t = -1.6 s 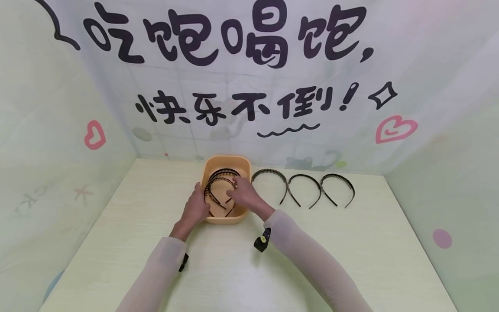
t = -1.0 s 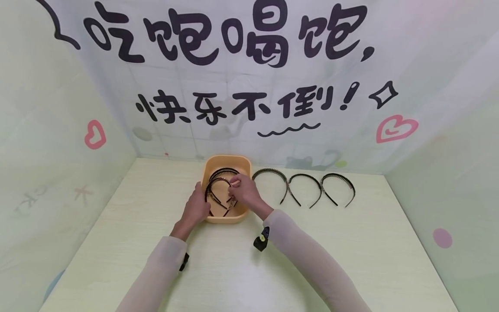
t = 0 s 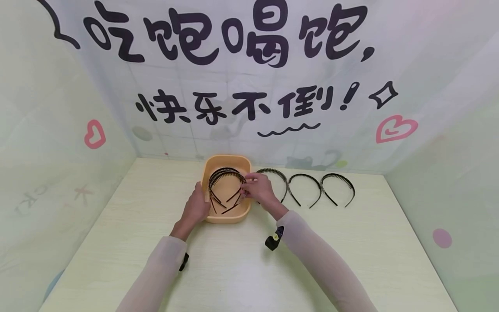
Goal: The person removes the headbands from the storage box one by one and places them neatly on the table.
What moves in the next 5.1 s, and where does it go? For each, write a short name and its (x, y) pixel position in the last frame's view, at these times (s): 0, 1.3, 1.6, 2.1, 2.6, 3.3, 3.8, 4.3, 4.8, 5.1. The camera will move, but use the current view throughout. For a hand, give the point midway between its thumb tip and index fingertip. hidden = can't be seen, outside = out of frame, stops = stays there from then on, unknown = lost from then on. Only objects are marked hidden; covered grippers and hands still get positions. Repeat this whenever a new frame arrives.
black toothed headband: (228, 190) (256, 202) (262, 205) (269, 208) (270, 216) (270, 221) stops
right hand: (236, 182) (265, 193) (270, 197) (277, 201) (278, 207) (277, 210) (278, 210) (279, 209) (280, 199) (268, 189)

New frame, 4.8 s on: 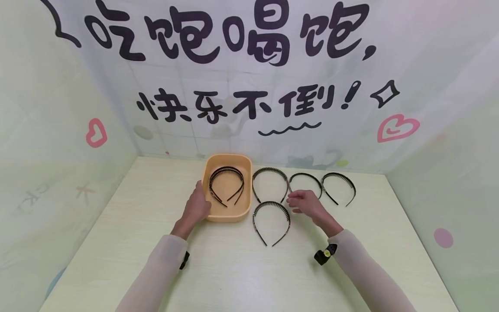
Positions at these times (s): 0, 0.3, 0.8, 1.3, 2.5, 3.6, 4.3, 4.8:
black toothed headband: (227, 184) (227, 184) (227, 184) (227, 184) (224, 182) (221, 186) (234, 186) (254, 199)
right hand: (281, 198) (269, 188) (241, 179) (228, 176) (226, 174) (226, 178) (245, 179) (263, 187)

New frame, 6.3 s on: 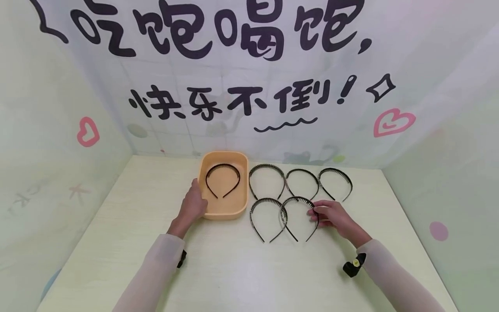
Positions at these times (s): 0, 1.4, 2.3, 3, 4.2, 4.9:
right hand: (306, 206) (313, 209) (306, 194) (255, 177) (225, 174) (220, 178)

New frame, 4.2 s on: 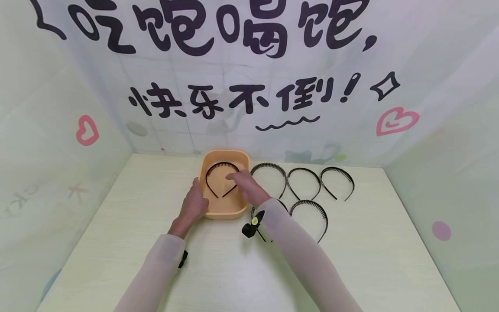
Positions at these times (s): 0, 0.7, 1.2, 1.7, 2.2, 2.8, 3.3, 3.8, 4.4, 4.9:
black toothed headband: (223, 179) (220, 176) (219, 177) (220, 177) (229, 177) (273, 187) (303, 195) (323, 206) (340, 214) (348, 221)
right hand: (226, 173) (221, 177) (223, 172) (226, 171) (238, 170) (281, 180) (310, 188) (331, 200) (347, 212) (356, 217)

